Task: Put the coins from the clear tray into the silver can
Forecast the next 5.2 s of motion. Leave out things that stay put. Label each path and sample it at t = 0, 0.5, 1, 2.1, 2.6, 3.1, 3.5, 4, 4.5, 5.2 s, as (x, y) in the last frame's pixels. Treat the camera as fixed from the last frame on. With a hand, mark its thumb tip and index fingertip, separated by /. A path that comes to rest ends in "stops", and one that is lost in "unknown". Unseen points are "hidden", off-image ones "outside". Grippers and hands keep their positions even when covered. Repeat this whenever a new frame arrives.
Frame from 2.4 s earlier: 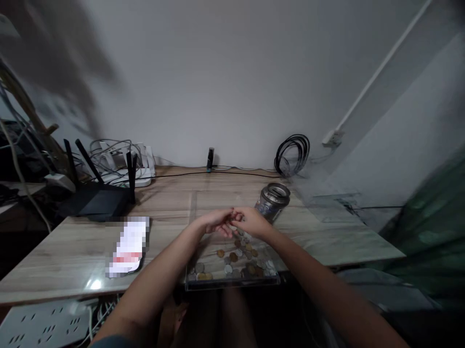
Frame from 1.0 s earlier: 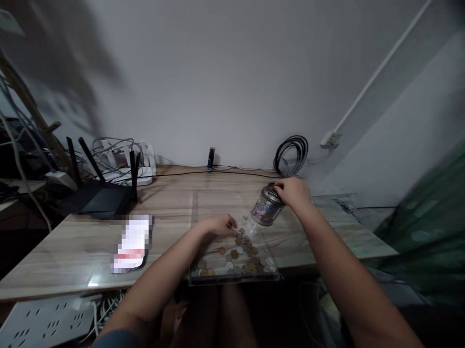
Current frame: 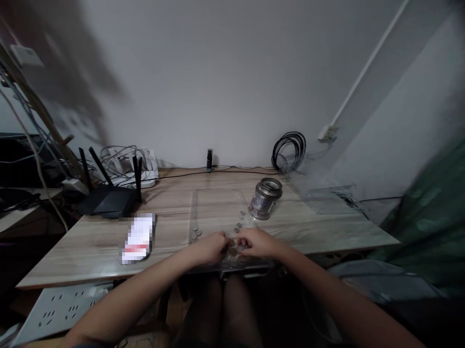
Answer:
gold coin: hidden hidden hidden hidden hidden (228, 236) (218, 232) (224, 235) (228, 227) (239, 200)
left hand: (222, 254)/(228, 253) (218, 260)/(223, 260) (212, 262)/(220, 259) (214, 262)/(222, 260) (229, 249)/(234, 245) (222, 227)/(229, 226) (216, 224)/(221, 222) (223, 228)/(227, 225) (229, 220)/(232, 216) (239, 200)/(242, 203)
right hand: (243, 255)/(237, 248) (241, 259)/(234, 257) (237, 263)/(227, 260) (269, 185)/(266, 182) (255, 259)/(247, 256) (239, 236)/(234, 235) (247, 260)/(238, 258) (247, 253)/(242, 253) (247, 204)/(244, 203) (243, 200)/(240, 199)

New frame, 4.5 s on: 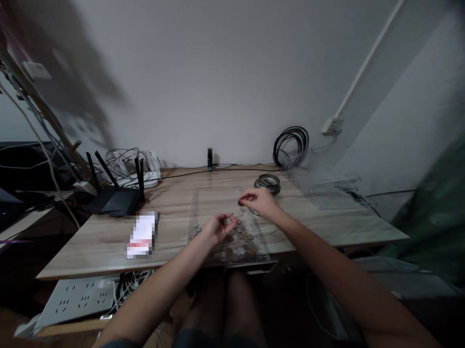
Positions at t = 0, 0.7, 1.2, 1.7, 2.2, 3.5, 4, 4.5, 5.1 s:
gold coin: (226, 222) (236, 197) (267, 178) hidden hidden hidden hidden hidden hidden
left hand: (227, 216)/(230, 212) (236, 196)/(239, 199) (235, 189)/(246, 193) (242, 190)/(253, 197) (225, 214)/(226, 211) (229, 220)/(229, 224) (229, 216)/(230, 220) (224, 213)/(225, 212) (222, 201)/(221, 203)
right hand: (244, 200)/(241, 199) (239, 196)/(237, 195) (267, 178)/(267, 178) (258, 187)/(257, 190) (263, 179)/(266, 181) (257, 180)/(254, 178) (266, 177)/(266, 176) (241, 205)/(240, 207) (241, 203)/(240, 205)

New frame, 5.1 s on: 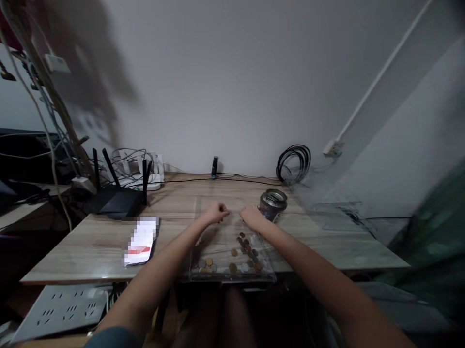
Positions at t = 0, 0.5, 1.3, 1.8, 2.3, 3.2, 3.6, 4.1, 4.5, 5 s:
small silver coin: (228, 212) (225, 211) (242, 197) (272, 187) hidden hidden hidden hidden hidden hidden
left hand: (227, 212)/(226, 214) (227, 213)/(223, 215) (229, 205)/(231, 206) (206, 215)/(211, 215) (211, 235)/(217, 226) (245, 268)/(258, 262) (243, 271)/(249, 276) (231, 235)/(233, 234) (234, 233)/(234, 231) (236, 236)/(241, 232)
right hand: (246, 216)/(244, 217) (274, 192)/(275, 192) (246, 198)/(243, 195) (266, 195)/(264, 194) unknown

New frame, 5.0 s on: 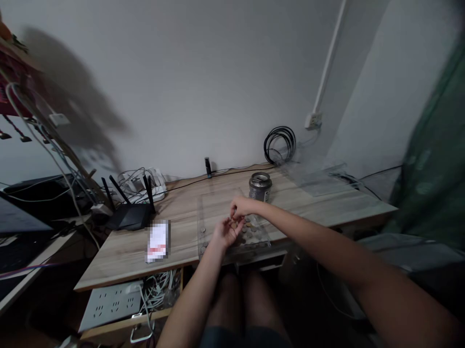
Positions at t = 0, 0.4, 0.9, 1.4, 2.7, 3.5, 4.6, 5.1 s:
left hand: (232, 219)/(235, 215) (233, 222)/(234, 216) (232, 221)/(234, 216) (233, 219)/(233, 213) (233, 220)/(231, 215) (229, 217)/(234, 215) (224, 216)/(234, 215) (216, 213)/(229, 210)
right hand: (236, 219)/(232, 219) (240, 185)/(238, 189) (256, 172)/(256, 168) (235, 212)/(232, 213) (244, 187)/(244, 186) (259, 177)/(260, 177) (262, 176)/(262, 176) (234, 213)/(234, 212)

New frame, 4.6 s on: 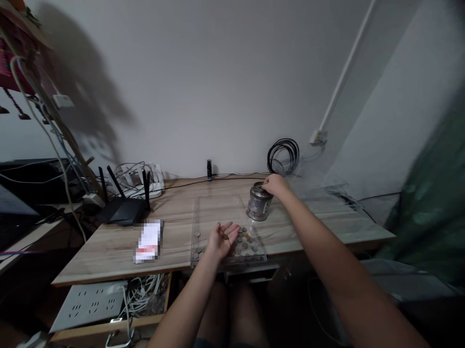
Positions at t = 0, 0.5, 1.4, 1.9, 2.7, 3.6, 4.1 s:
left hand: (221, 222)/(232, 222) (214, 218)/(227, 216) (228, 230)/(231, 229) (212, 251)/(220, 253) (211, 250)/(215, 251) (220, 225)/(226, 223) (214, 224)/(222, 223)
right hand: (264, 186)/(265, 185) (232, 220)/(232, 219) (250, 196)/(251, 195) (229, 258)/(221, 249) (249, 253)/(243, 256) (226, 213)/(225, 214) (258, 183)/(260, 181)

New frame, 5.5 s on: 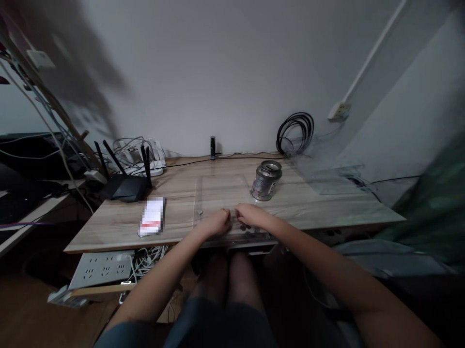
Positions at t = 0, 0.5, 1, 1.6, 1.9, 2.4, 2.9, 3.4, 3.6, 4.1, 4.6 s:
silver coin: hidden hidden hidden (229, 209) (230, 210) (265, 163) hidden hidden hidden hidden hidden
small coin: hidden (225, 208) (225, 208) (223, 207) (222, 207) (224, 207) (231, 191) (268, 160) (264, 162) hidden hidden
left hand: (228, 226)/(230, 222) (224, 210)/(226, 211) (223, 209)/(225, 210) (223, 208)/(224, 209) (221, 208)/(223, 209) (223, 208)/(225, 210) (233, 194)/(231, 195) (237, 213)/(238, 212) (233, 213)/(237, 213) (228, 217)/(232, 216) (224, 217)/(231, 216)
right hand: (240, 219)/(237, 217) (249, 219)/(244, 218) (246, 215)/(243, 216) (231, 212)/(233, 206) (231, 213)/(231, 209) (260, 169)/(259, 169) (235, 188)/(231, 186) (270, 160)/(267, 160) (266, 163)/(264, 161) (245, 216)/(243, 214) (267, 169)/(265, 168)

